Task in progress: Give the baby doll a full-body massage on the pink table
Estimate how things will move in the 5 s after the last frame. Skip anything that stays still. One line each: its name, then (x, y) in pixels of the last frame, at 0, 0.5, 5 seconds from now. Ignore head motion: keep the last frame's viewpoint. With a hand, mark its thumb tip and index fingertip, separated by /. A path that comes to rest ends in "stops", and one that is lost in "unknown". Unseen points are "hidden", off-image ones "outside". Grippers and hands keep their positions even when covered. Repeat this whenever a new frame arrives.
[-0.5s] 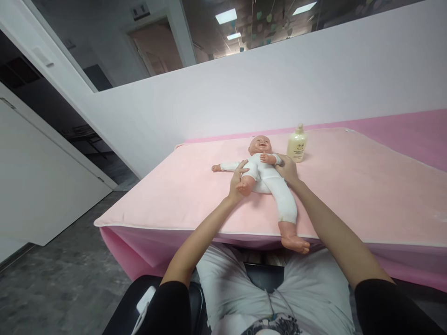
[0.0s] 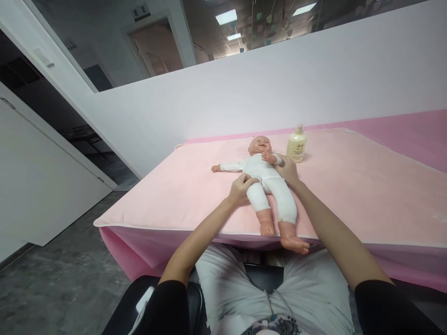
left hand: (257, 188)/(257, 180) (236, 171)/(237, 166) (250, 165)/(250, 156)

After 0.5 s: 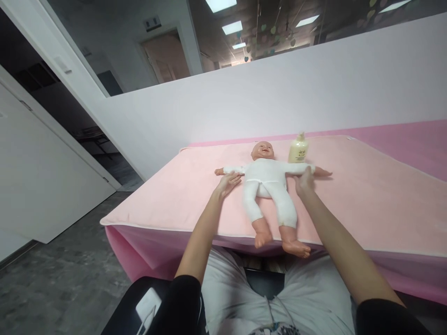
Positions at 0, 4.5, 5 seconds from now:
left hand: (239, 175)/(240, 170) (253, 169)/(253, 161) (244, 165)/(240, 161)

